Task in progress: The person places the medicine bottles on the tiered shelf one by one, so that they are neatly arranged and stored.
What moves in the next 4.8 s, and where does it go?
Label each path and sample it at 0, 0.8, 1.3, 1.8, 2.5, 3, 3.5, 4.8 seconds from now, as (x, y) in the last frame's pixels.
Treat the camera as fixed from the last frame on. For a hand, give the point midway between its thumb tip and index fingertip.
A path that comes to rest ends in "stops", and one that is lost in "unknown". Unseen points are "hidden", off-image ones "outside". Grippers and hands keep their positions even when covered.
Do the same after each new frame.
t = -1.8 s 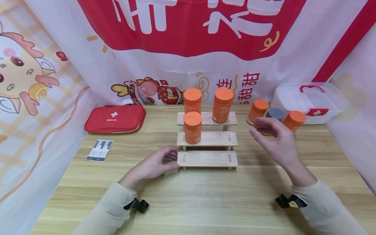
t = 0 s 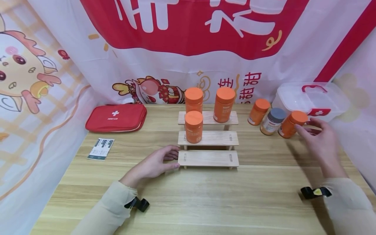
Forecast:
orange medicine bottle: (292, 125) (291, 124) (291, 124) (293, 125) (296, 127) (298, 127) (296, 127) (261, 125)
right hand: (300, 120) (294, 118) (295, 118) (295, 118) (300, 121) (302, 121) (300, 120) (262, 120)

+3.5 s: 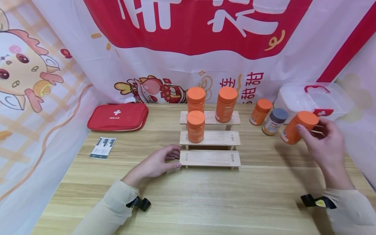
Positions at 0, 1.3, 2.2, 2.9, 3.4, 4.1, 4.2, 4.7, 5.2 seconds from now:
orange medicine bottle: (299, 127) (264, 125) (240, 125) (227, 127) stops
right hand: (303, 121) (264, 120) (241, 121) (227, 123) (226, 122) (227, 122) (229, 123) (246, 124) (261, 122)

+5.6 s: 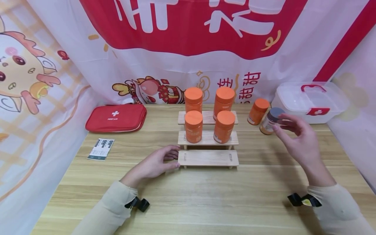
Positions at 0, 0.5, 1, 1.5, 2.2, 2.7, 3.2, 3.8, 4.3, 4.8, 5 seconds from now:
gray-capped medicine bottle: (271, 121) (271, 121) (271, 120) (271, 120) (272, 121) (271, 121) (274, 123) (276, 127) (272, 131) (263, 136) (259, 138)
right hand: (273, 120) (281, 117) (273, 115) (273, 114) (274, 114) (273, 115) (276, 117) (279, 123) (274, 126) (266, 133) (262, 136)

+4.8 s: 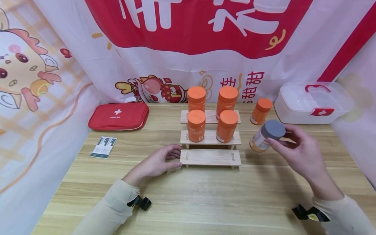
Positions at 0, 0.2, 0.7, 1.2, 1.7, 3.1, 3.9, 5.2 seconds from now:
gray-capped medicine bottle: (267, 136) (263, 138) (246, 144) (227, 148) (212, 148) (196, 147) stops
right hand: (269, 133) (265, 136) (248, 143) (230, 147) (213, 148) (194, 146) (201, 147) (258, 129)

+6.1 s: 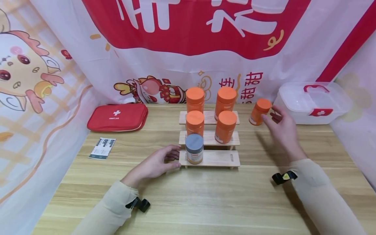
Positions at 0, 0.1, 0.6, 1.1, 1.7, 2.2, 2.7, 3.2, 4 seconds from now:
orange medicine bottle: (260, 112) (260, 112) (259, 112) (259, 112) (260, 113) (261, 117) (262, 127) (260, 136) hidden
right hand: (263, 109) (263, 108) (260, 107) (260, 106) (261, 107) (263, 112) (265, 123) (262, 134) unknown

